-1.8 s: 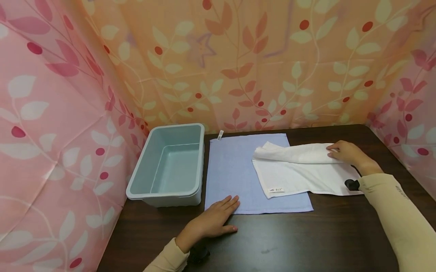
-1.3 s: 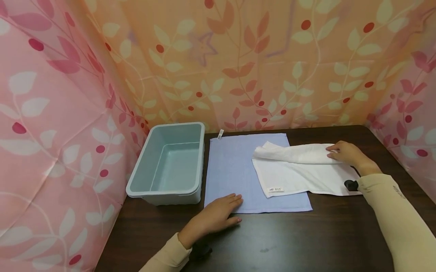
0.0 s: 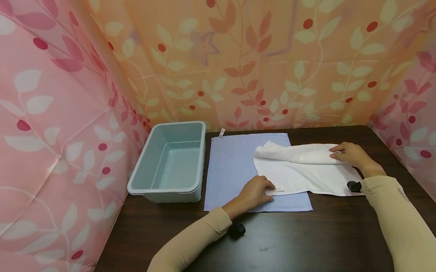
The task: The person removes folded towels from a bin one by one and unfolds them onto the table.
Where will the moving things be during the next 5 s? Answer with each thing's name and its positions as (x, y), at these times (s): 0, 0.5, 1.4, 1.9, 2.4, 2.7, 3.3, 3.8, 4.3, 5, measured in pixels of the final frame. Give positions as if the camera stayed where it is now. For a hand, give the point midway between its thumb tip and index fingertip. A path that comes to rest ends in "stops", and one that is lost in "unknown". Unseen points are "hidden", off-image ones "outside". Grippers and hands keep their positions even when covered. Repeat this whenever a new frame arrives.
white towel: (307, 169) (307, 169) (308, 170) (313, 185) (315, 190) stops
left hand: (274, 195) (270, 192) (277, 195) (276, 218) (272, 233) (272, 234) (268, 201) (272, 189) (273, 166) unknown
right hand: (331, 154) (332, 151) (329, 152) (329, 155) (329, 157) (328, 158) (328, 159) (328, 165) (329, 181) (332, 187)

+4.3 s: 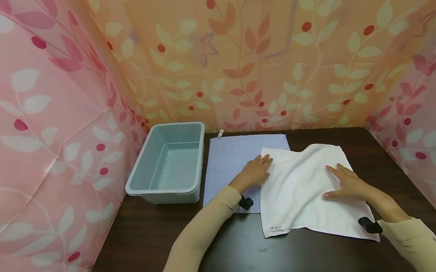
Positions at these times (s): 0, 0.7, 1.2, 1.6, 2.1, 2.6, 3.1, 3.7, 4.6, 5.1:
right hand: (327, 182) (329, 188) (333, 190) (333, 190) (333, 187) (336, 190) (339, 192) (345, 192) (335, 198) (338, 199)

